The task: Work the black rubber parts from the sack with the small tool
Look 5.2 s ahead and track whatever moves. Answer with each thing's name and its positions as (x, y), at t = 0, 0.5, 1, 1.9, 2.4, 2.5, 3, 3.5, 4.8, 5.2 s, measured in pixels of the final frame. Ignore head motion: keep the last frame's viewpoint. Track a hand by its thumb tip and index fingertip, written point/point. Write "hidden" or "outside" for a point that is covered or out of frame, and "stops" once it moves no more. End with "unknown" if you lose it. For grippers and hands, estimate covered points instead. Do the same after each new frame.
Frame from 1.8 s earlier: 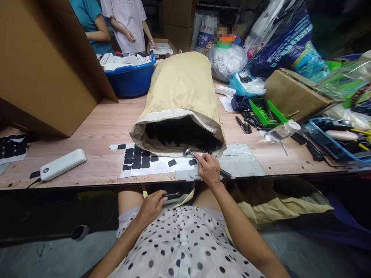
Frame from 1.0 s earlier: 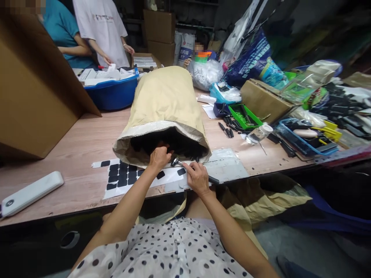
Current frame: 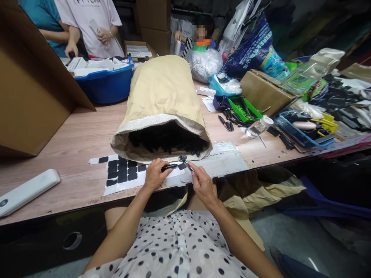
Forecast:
small metal hammer with black handle: (196, 173) (194, 181) (197, 168) (198, 162) (197, 161) (198, 162) (198, 171) (196, 179) (196, 164) (196, 163)
slim black rubber part: hidden hidden hidden hidden hidden (164, 152) (169, 166) (169, 166) hidden hidden
left hand: (169, 168)/(170, 165) (170, 168)/(171, 165) (170, 169)/(170, 166) (172, 197)/(173, 196) unknown
right hand: (193, 171)/(186, 161) (188, 176)/(179, 167) (191, 165)/(184, 157) (192, 161)/(185, 154) (192, 161)/(184, 155) (193, 160)/(185, 154) (192, 167)/(187, 157) (188, 173)/(182, 164) (188, 161)/(182, 155) (188, 161)/(182, 154)

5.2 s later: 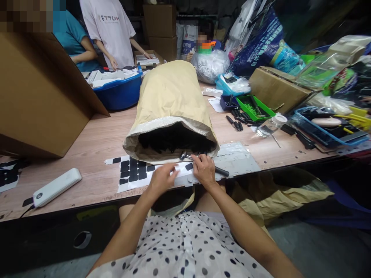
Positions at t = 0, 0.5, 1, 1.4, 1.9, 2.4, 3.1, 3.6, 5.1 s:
small metal hammer with black handle: (204, 164) (202, 165) (204, 163) (204, 172) (202, 181) (203, 175) (206, 168) (205, 168) (203, 179)
slim black rubber part: hidden hidden (177, 168) (177, 166) (177, 166) (179, 166) (184, 195) hidden hidden
left hand: (176, 172)/(178, 169) (165, 149)/(166, 147) (176, 170)/(177, 165) (177, 168)/(179, 166) (177, 168)/(180, 165) (177, 170)/(178, 164) (180, 196)/(183, 195) (179, 202)/(180, 201) (176, 169)/(177, 166)
right hand: (195, 162)/(190, 156) (194, 162)/(189, 155) (195, 161)/(190, 155) (198, 165)/(191, 159) (196, 173)/(187, 166) (196, 168)/(188, 162) (198, 164)/(191, 159) (197, 164)/(191, 158) (195, 171)/(188, 163)

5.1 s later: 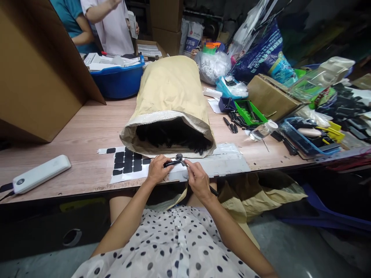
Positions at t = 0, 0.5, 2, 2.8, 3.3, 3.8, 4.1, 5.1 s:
small metal hammer with black handle: (197, 175) (195, 177) (198, 164) (198, 164) (198, 164) (198, 167) (198, 171) (203, 164)
slim black rubber part: (171, 163) (171, 163) (173, 193) hidden hidden hidden hidden hidden
left hand: (171, 165)/(172, 162) (172, 165)/(173, 162) (168, 192)/(170, 192) (156, 138)/(152, 139) (168, 157)/(168, 157) (171, 164)/(172, 162) stops
right hand: (190, 167)/(183, 159) (187, 171)/(179, 163) (191, 160)/(186, 155) (190, 159)/(186, 155) (189, 160)/(186, 155) (192, 159)/(187, 155) (190, 164)/(183, 157) (193, 157)/(189, 154)

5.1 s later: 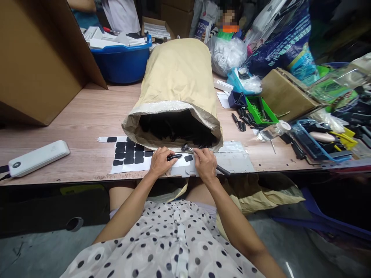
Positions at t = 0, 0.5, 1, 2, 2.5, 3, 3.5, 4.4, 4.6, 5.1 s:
small metal hammer with black handle: (205, 160) (203, 159) (203, 158) (202, 158) (202, 158) (204, 159) (202, 170) (207, 161) (206, 161) (199, 168)
slim black rubber part: (174, 157) (175, 169) hidden hidden hidden hidden hidden hidden hidden hidden
left hand: (175, 158)/(175, 156) (176, 172)/(177, 169) (159, 187)/(160, 187) (155, 139)/(158, 134) (173, 154)/(173, 152) (174, 158)/(175, 156) (176, 158)/(177, 155) (176, 158)/(177, 155) (177, 160)/(177, 155) (174, 160)/(176, 148)
right hand: (195, 152)/(192, 149) (194, 153)/(191, 148) (194, 153)/(191, 148) (193, 153)/(190, 148) (193, 152)/(190, 148) (195, 151)/(192, 147) (194, 162)/(188, 155) (197, 153)/(193, 149) (197, 153)/(193, 149) (191, 160)/(185, 154)

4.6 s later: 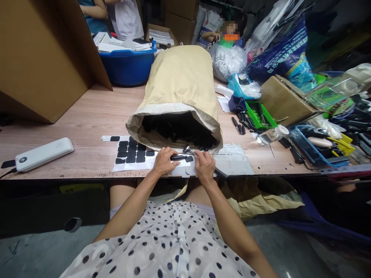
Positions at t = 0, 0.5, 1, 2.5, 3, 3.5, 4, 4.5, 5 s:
small metal hammer with black handle: (206, 163) (199, 169) (201, 166) (202, 161) stops
slim black rubber part: hidden hidden hidden hidden hidden hidden hidden (169, 143) (175, 160)
left hand: (177, 162)/(177, 157) (175, 161)/(177, 150) (174, 161)/(177, 149) outside unknown
right hand: (197, 155)/(194, 151) (191, 161)/(185, 155) (194, 159)/(187, 153) (192, 155)/(191, 152) stops

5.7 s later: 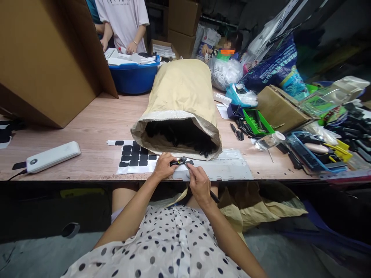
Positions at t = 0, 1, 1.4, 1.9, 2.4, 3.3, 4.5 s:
small metal hammer with black handle: (199, 180) (204, 165) (205, 166) (204, 166) (204, 166) (203, 172) (206, 167)
slim black rubber part: (176, 163) (178, 166) (170, 194) hidden hidden hidden hidden
left hand: (175, 165)/(177, 163) (176, 169)/(178, 167) (166, 195)/(168, 195) (174, 156)/(175, 160) unknown
right hand: (191, 170)/(185, 163) (196, 158)/(193, 155) (196, 158)/(193, 155) (195, 158)/(193, 155) (195, 158)/(192, 155) (197, 164)/(192, 158) (197, 159)/(193, 156)

